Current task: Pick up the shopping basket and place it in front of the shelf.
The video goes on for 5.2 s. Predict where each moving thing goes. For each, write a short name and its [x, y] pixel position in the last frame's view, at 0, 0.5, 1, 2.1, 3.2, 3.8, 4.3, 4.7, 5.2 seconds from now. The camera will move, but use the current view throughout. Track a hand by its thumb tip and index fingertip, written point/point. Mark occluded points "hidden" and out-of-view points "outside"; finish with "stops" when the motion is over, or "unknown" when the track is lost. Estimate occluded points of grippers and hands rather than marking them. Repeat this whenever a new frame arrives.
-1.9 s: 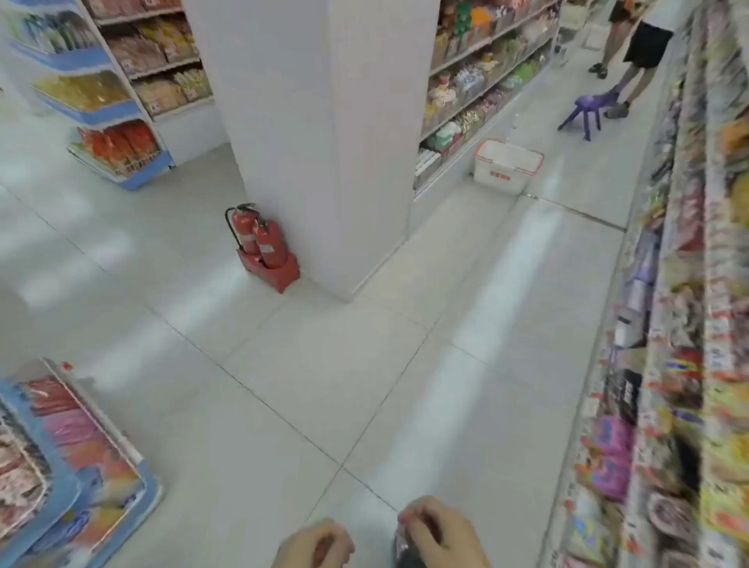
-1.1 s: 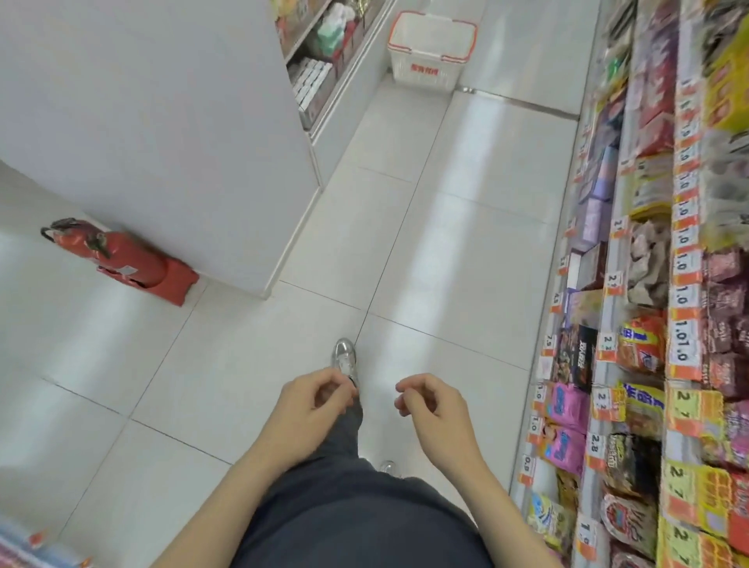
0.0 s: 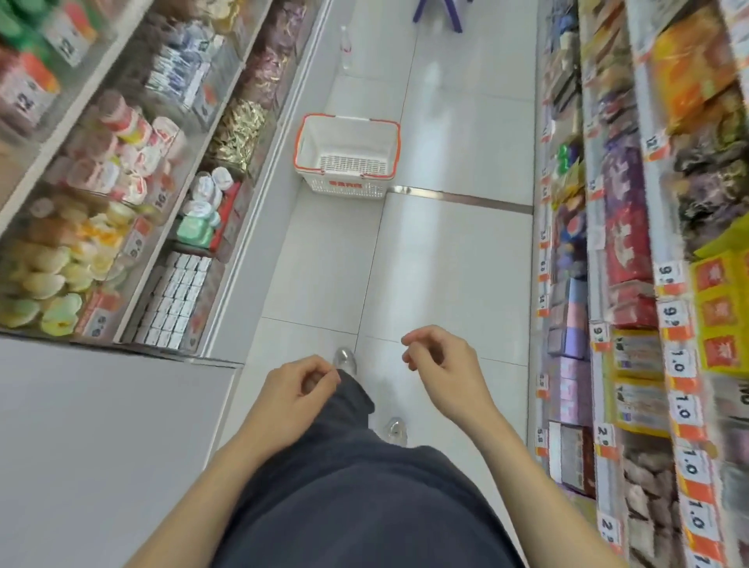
white shopping basket with orange handles: [346, 155] [346, 155] [346, 155] [347, 153] [396, 10] outside outside outside outside
white shopping basket with orange handles: [346, 159] [346, 159] [346, 159] [348, 161] [396, 30] outside outside outside outside
left hand: [335, 378]/[338, 388] [408, 67]/[411, 72] outside [356, 148]/[355, 153] [374, 3]/[376, 7] outside outside outside outside
right hand: [418, 349]/[403, 347] [453, 133]/[444, 126] outside [374, 111]/[371, 113] outside outside outside outside outside

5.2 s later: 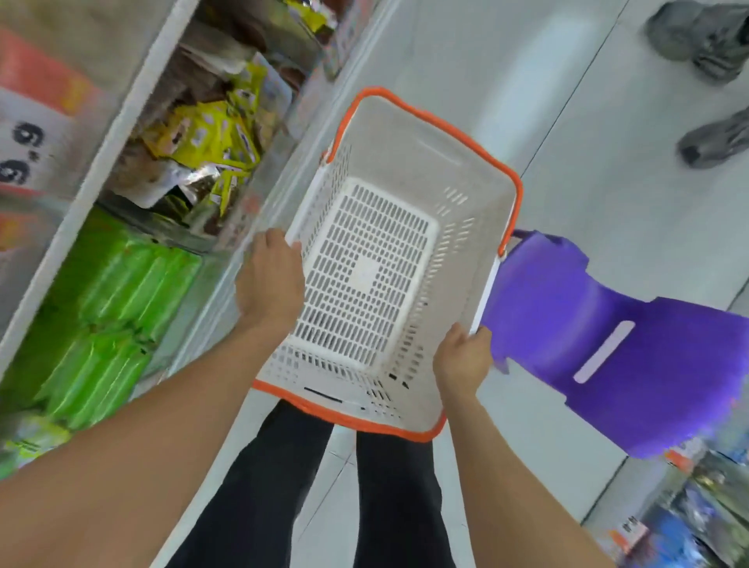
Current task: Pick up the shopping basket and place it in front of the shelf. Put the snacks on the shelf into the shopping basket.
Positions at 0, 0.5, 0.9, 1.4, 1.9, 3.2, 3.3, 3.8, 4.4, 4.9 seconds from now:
white shopping basket with orange handles: [384, 267] [394, 263] [379, 258] [431, 232] [563, 37] [476, 79] stops
white shopping basket with orange handles: [384, 269] [394, 265] [377, 262] [371, 268] [366, 274] stops
left hand: [295, 244]/[276, 241] [313, 251]/[307, 250] [291, 266]/[286, 252] [294, 176]/[275, 176] [443, 113]/[407, 70] [328, 166]/[337, 175] [227, 160]/[251, 170] [17, 215]/[86, 211] [333, 163]/[338, 166] [344, 218]/[345, 221]
right hand: [468, 328]/[469, 338] [449, 312]/[455, 316] [426, 310]/[433, 311] [554, 326]/[571, 331] [620, 164]/[628, 161] [438, 129]/[415, 140] [353, 117]/[337, 113] [101, 129]/[109, 125] [360, 96]/[352, 104] [366, 169]/[355, 168]

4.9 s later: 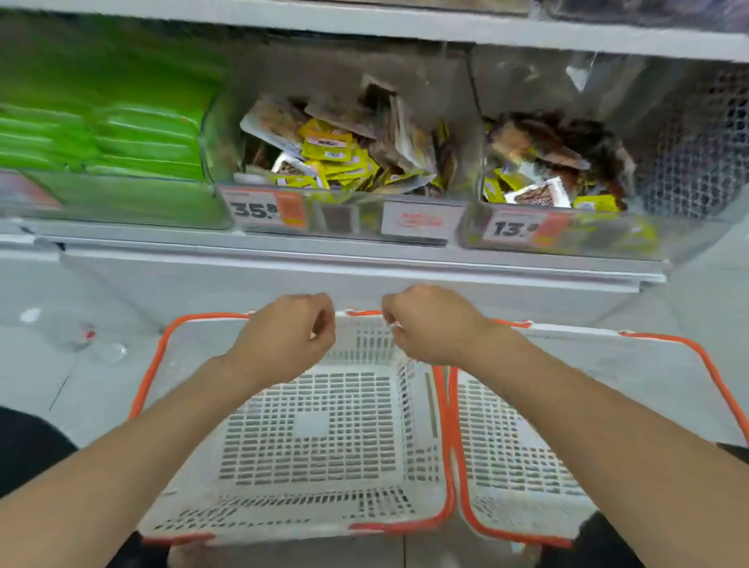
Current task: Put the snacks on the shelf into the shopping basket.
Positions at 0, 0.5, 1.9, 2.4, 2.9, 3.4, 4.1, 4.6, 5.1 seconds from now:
white shopping basket with orange handles: [298, 424] [294, 406] [368, 389] stops
handful of yellow and clear snack packets: hidden hidden hidden hidden hidden [341, 157] [346, 164] [327, 163] [332, 160]
left hand: [329, 326]/[326, 329] [315, 555]/[327, 499] [373, 375]/[377, 350] [312, 202]/[312, 189] [308, 200]/[308, 184] [324, 195]/[305, 183] [323, 190]/[316, 162] [319, 194]/[285, 149] [304, 160]/[289, 111]
right hand: [400, 323]/[395, 313] [397, 534]/[415, 511] [428, 308]/[419, 274] [397, 217]/[391, 191] [405, 204]/[411, 181] [366, 198]/[395, 148] [369, 200]/[369, 147] [339, 177]/[329, 129] [362, 149]/[329, 116]

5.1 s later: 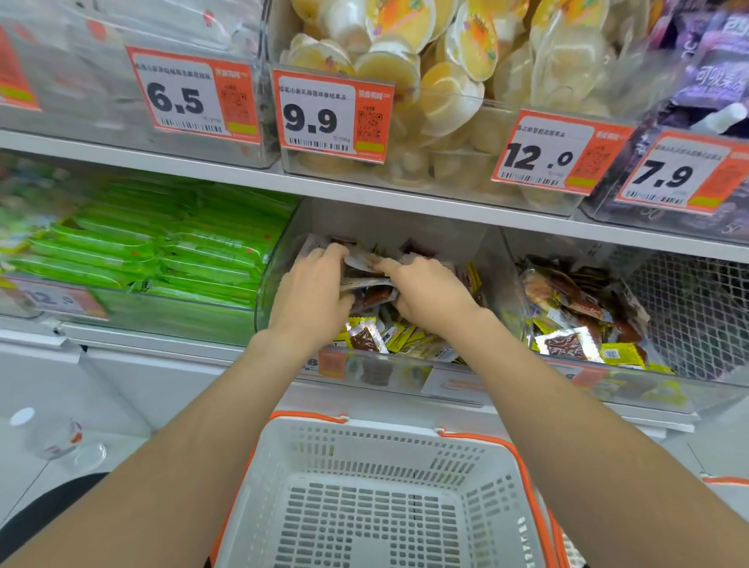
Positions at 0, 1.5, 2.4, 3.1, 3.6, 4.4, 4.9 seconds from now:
handful of yellow and clear snack packets: [365, 281] [371, 565] [371, 565] [371, 565] hidden hidden hidden
handful of clear and yellow snack packets: hidden [443, 298] [428, 288] [448, 478] outside hidden hidden
handful of yellow and brown snack packets: hidden hidden [377, 331] [369, 488] [319, 567] hidden hidden
left hand: [354, 297]/[347, 254] [368, 331]/[336, 305] [383, 333]/[373, 320] [391, 472]/[374, 452] [352, 301]/[349, 305] [349, 305]/[345, 285] [355, 356]/[361, 334]
right hand: [406, 289]/[378, 257] [444, 320]/[458, 290] [446, 282]/[432, 237] [451, 471]/[436, 416] [451, 341]/[432, 332] [387, 298]/[379, 278] [414, 300]/[380, 269]

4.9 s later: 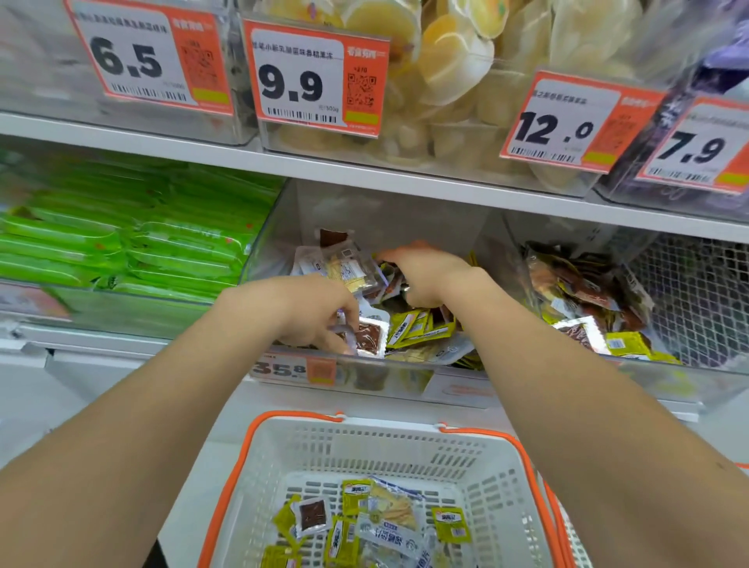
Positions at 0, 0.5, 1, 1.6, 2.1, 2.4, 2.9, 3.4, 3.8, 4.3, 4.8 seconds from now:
handful of yellow and brown snack packets: [398, 279] [420, 271] [426, 499] outside hidden hidden hidden hidden hidden hidden hidden
handful of yellow snack packets: [345, 331] [347, 336] [374, 406] outside hidden hidden hidden hidden hidden hidden hidden
clear snack pouch with yellow packets: hidden hidden hidden hidden [410, 330] [417, 315] [494, 301] outside hidden hidden hidden
silver-edged brown snack packet: hidden hidden hidden hidden hidden [368, 340] [376, 315] [386, 454] outside stops
left hand: [349, 355]/[355, 330] [346, 317]/[347, 313] [396, 366]/[389, 362] [388, 354]/[325, 372] [405, 378]/[402, 381] [390, 384]/[390, 364] [386, 294]/[383, 276] [391, 396]/[394, 405] [410, 371]/[397, 361] [418, 367]/[364, 368] [404, 382]/[412, 365]
right hand: [411, 291]/[374, 259] [437, 288]/[419, 225] [422, 506]/[389, 447] [425, 355]/[437, 316] [420, 361]/[403, 303] [426, 347]/[411, 330] [477, 313]/[483, 272] [485, 401]/[454, 412] [404, 370]/[424, 279] [418, 373]/[403, 299] [433, 318]/[427, 302]

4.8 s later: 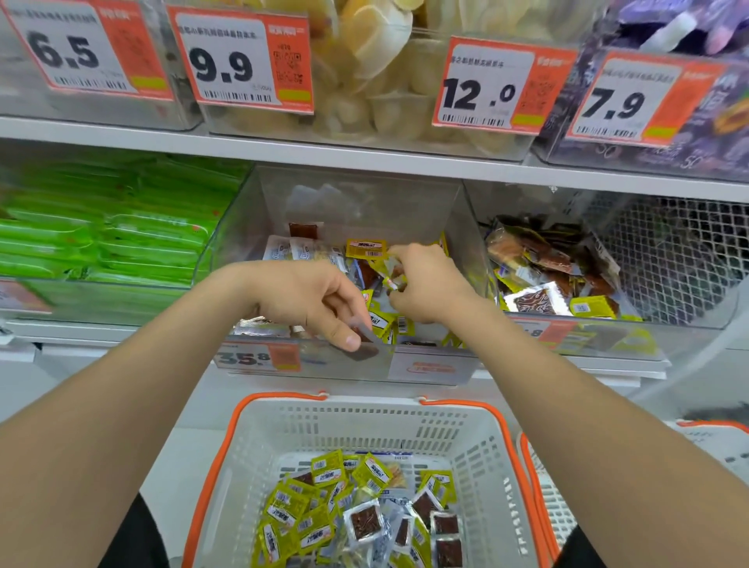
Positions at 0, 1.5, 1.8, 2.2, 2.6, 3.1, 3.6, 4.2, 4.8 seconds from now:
small brown snack packets: hidden hidden hidden hidden [282, 316] [278, 312] [306, 277] [313, 491] hidden
clear snack pouch with brown packets: hidden hidden hidden [342, 287] [334, 291] [341, 293] [406, 247] [402, 543] [368, 515]
left hand: [360, 348]/[370, 334] [329, 262]/[315, 250] [324, 260]/[323, 270] [313, 283]/[294, 284] [285, 339]/[285, 308] [301, 320]/[281, 297] [313, 249]/[288, 253] [349, 420]/[349, 401] [330, 329]/[296, 327]
right hand: [399, 292]/[393, 277] [382, 268]/[382, 247] [360, 278]/[361, 255] [341, 352]/[333, 262] [347, 350]/[315, 263] [362, 299]/[317, 257] [413, 244]/[391, 211] [415, 485]/[411, 418] [361, 319]/[397, 270]

